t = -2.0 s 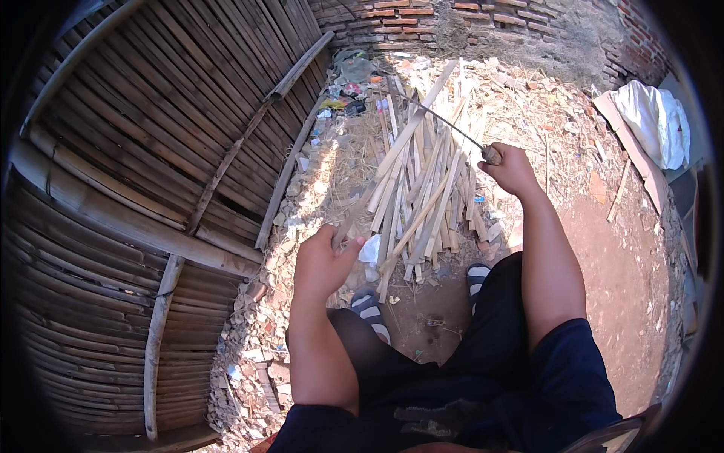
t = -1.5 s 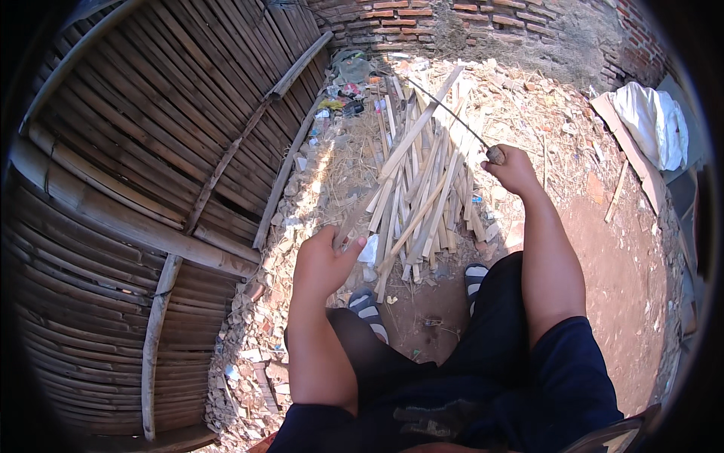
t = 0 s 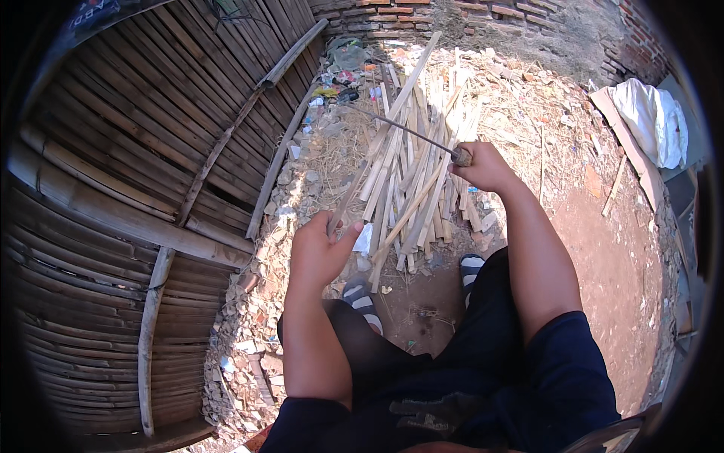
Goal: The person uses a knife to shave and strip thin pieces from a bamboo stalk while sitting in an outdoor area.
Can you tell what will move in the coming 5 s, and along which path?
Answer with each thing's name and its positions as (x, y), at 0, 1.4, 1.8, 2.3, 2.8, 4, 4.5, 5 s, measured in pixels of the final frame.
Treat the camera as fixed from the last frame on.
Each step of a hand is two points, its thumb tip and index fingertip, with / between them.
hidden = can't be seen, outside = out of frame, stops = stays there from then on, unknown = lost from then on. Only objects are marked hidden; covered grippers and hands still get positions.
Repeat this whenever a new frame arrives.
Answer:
long knife with wooden handle: (414, 134) (373, 203) (380, 171) (392, 159) (423, 130) (387, 169) (405, 149) (411, 137)
long thin bamboo strip: (387, 122) (393, 126) (385, 124) (393, 126) (396, 130) (394, 129) (394, 134) (394, 135)
right hand: (450, 171)/(457, 165) (431, 200)/(436, 189) (435, 195)/(439, 179) (445, 189)/(447, 172) (454, 172)/(461, 161) (447, 189)/(449, 177) (453, 184)/(459, 169) (457, 179)/(462, 165)

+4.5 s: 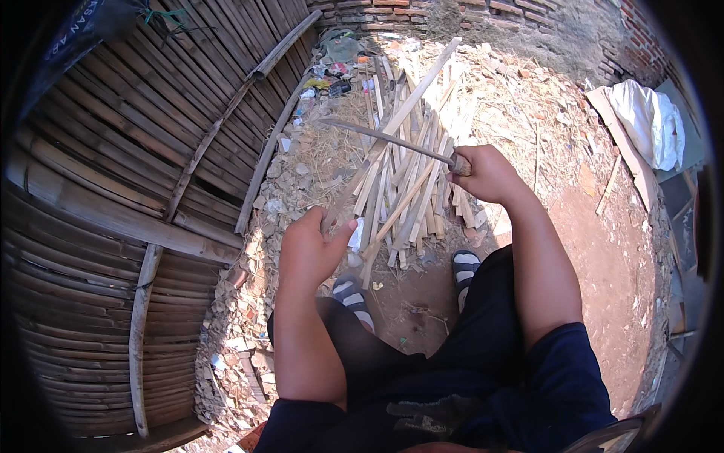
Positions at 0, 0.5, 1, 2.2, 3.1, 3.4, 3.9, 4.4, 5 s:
long knife with wooden handle: (402, 143) (408, 131) (402, 143) (365, 198) (412, 124) (374, 167) (366, 189) (368, 195) (374, 188)
right hand: (450, 180)/(457, 165) (455, 176)/(460, 161) (452, 178)/(460, 168) (433, 202)/(430, 185) (454, 169)/(461, 160) (431, 185)/(438, 172) (430, 198)/(431, 184) (433, 204)/(435, 186) (437, 197)/(444, 182)

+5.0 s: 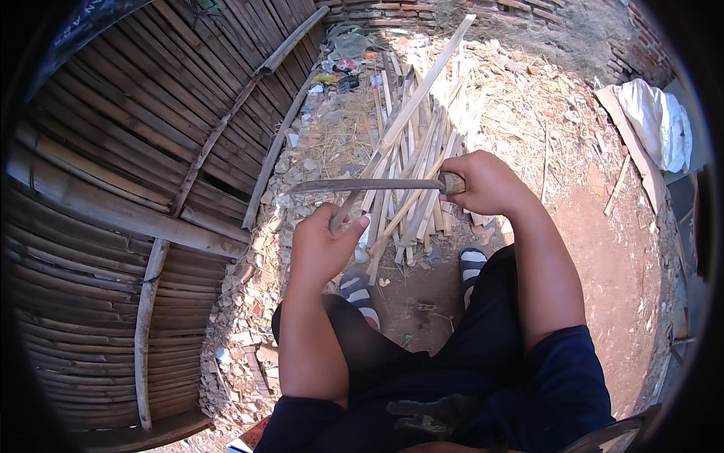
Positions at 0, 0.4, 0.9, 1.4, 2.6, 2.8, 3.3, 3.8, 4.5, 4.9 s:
long knife with wooden handle: (382, 183) (413, 131) (436, 109) (442, 109) (423, 133) (401, 169) (397, 184) (404, 164) (396, 174) (411, 139)
long thin bamboo strip: (403, 117) (402, 113) (406, 121) (397, 107) (411, 113) (414, 119) (418, 124) (413, 114) (417, 110) (408, 106)
right hand: (446, 193)/(453, 179) (461, 174)/(471, 161) (468, 161)/(480, 154) (472, 163)/(481, 151) (463, 177)/(470, 163) (454, 192)/(458, 176) (454, 202)/(456, 183) (456, 193)/(456, 175) (452, 188)/(455, 173) (459, 175)/(463, 160)

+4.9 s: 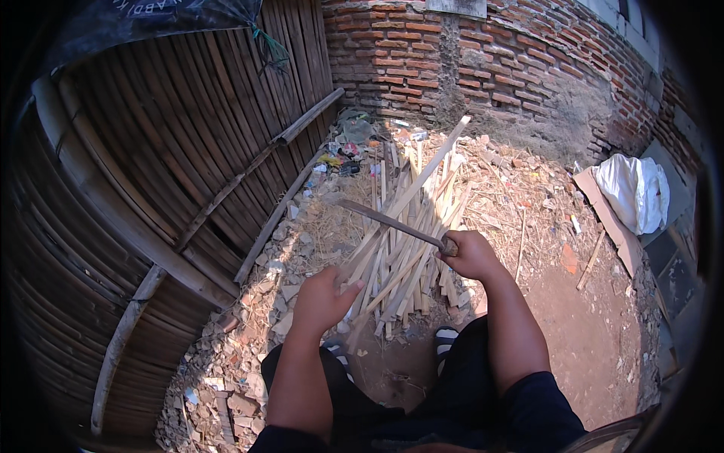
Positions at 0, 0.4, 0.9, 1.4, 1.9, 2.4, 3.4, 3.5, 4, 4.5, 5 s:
long knife with wooden handle: (402, 226) (445, 190) (434, 200) (431, 205) (412, 228) (396, 245) (407, 233) (397, 254) (397, 255) (402, 244) (410, 233)
right hand: (439, 259)/(443, 246) (457, 236)/(465, 230) (451, 245)/(457, 237) (450, 248)/(457, 241) (448, 256)/(453, 247) (439, 268)/(442, 256) (444, 264)/(448, 250) (440, 273)/(441, 258) (441, 271)/(445, 257) (442, 271)/(446, 254) (444, 265)/(450, 253)

